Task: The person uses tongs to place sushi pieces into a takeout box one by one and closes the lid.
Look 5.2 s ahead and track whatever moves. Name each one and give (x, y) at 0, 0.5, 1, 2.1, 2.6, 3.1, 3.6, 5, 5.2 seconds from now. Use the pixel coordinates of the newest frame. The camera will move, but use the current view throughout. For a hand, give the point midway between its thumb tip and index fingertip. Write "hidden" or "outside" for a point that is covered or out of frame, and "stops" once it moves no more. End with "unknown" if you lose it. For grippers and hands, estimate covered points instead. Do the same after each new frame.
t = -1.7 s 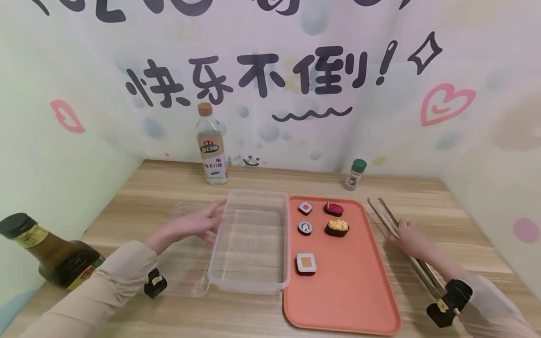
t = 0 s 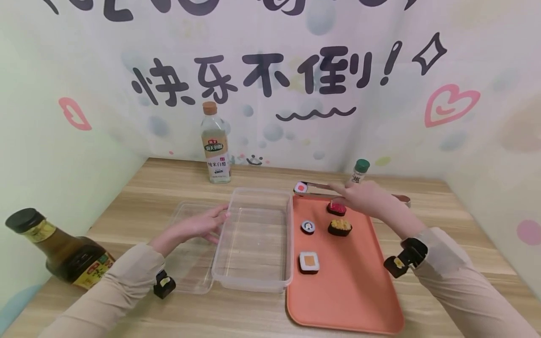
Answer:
metal tongs: (355, 195) (336, 186) (289, 199) (324, 192) (388, 199) (390, 209) (383, 202) (304, 192) (301, 189)
small sushi roll with red center: (301, 189) (279, 186) (245, 211) stops
red-topped gunkan sushi: (336, 207) (336, 207) (336, 207) (336, 207) (336, 207) (336, 207) (332, 199) (273, 211) (273, 210)
right hand: (331, 196) (310, 191) (270, 207) (305, 194) (363, 200) (366, 210) (359, 202) (292, 203) (292, 202)

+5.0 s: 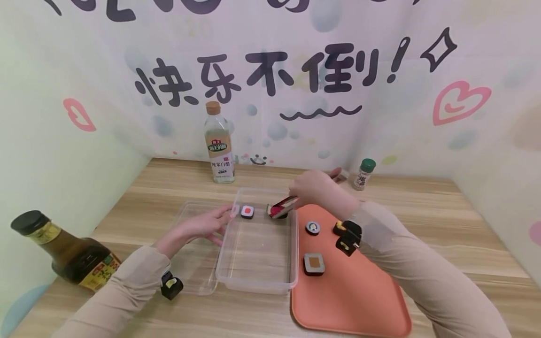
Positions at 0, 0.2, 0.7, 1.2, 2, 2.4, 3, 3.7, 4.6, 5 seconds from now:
metal tongs: (309, 192) (306, 190) (306, 191) (314, 190) (372, 197) (368, 209) (366, 205) (364, 186) (294, 214) (295, 219)
round smiley-face sushi roll: (312, 228) (312, 228) (312, 228) (312, 228) (312, 228) (312, 228) (312, 218) (303, 186) (241, 228) (241, 237)
right hand: (297, 204) (296, 203) (296, 204) (302, 202) (346, 205) (350, 219) (346, 214) (339, 192) (277, 222) (278, 229)

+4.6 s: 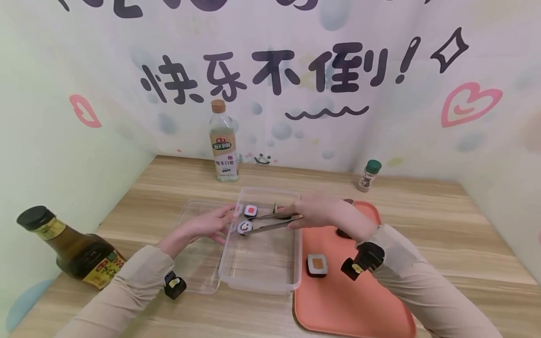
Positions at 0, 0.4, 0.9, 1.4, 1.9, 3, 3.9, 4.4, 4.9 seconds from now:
metal tongs: (298, 215) (299, 220) (341, 204) (404, 215) (408, 217) (369, 190) (320, 210) (310, 212) (311, 207)
yellow-topped gunkan sushi: (344, 233) (344, 233) (344, 233) (344, 233) (349, 228) (305, 192) (280, 231) (274, 230) (273, 237)
right hand: (281, 223) (282, 229) (317, 211) (375, 220) (383, 228) (341, 196) (309, 221) (308, 212) (304, 224)

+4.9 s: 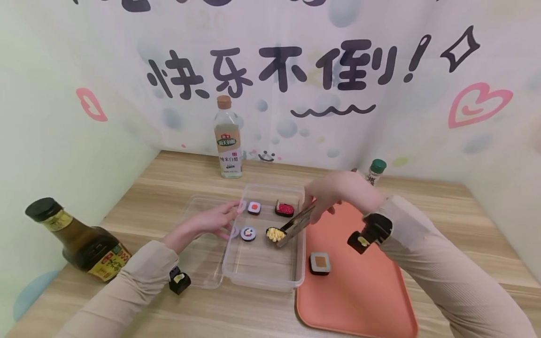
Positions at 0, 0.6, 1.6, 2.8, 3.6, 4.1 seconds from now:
metal tongs: (316, 206) (321, 201) (383, 228) (386, 236) (387, 202) (328, 231)
square sushi roll with orange center: (320, 263) (320, 263) (320, 263) (322, 243) (320, 191) (262, 242)
right hand: (308, 223) (310, 216) (364, 234) (362, 242) (358, 203) (303, 237)

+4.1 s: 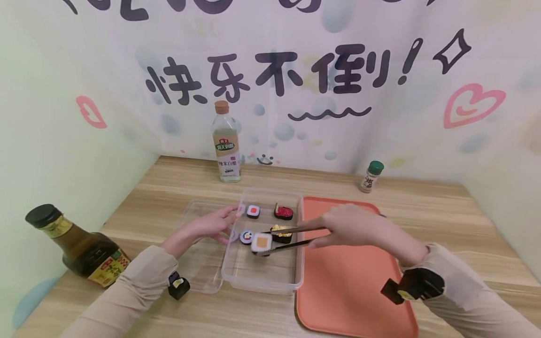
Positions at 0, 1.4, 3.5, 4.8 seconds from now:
metal tongs: (325, 232) (377, 215) (428, 258) (429, 262)
square sushi roll with orange center: (261, 244) (245, 270) stops
left hand: (240, 210) (241, 210) (241, 208) (191, 210)
right hand: (301, 239) (360, 219) (409, 228) (202, 226)

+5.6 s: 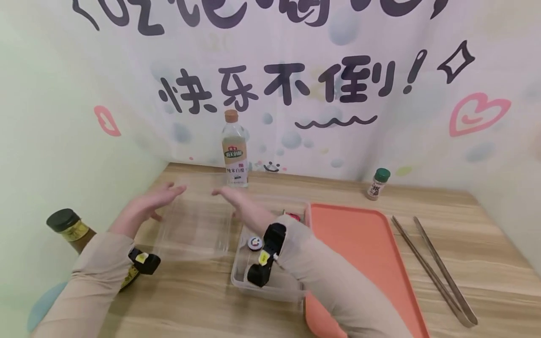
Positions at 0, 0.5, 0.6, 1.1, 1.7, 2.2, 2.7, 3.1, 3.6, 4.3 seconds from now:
clear plastic lid: (194, 219) (255, 198) (264, 198) (286, 166) (285, 191) (281, 216) (276, 240) stops
left hand: (181, 184) (222, 175) (229, 176) (253, 180) (250, 193) (248, 203) (251, 208) (251, 209) (255, 203) (251, 221)

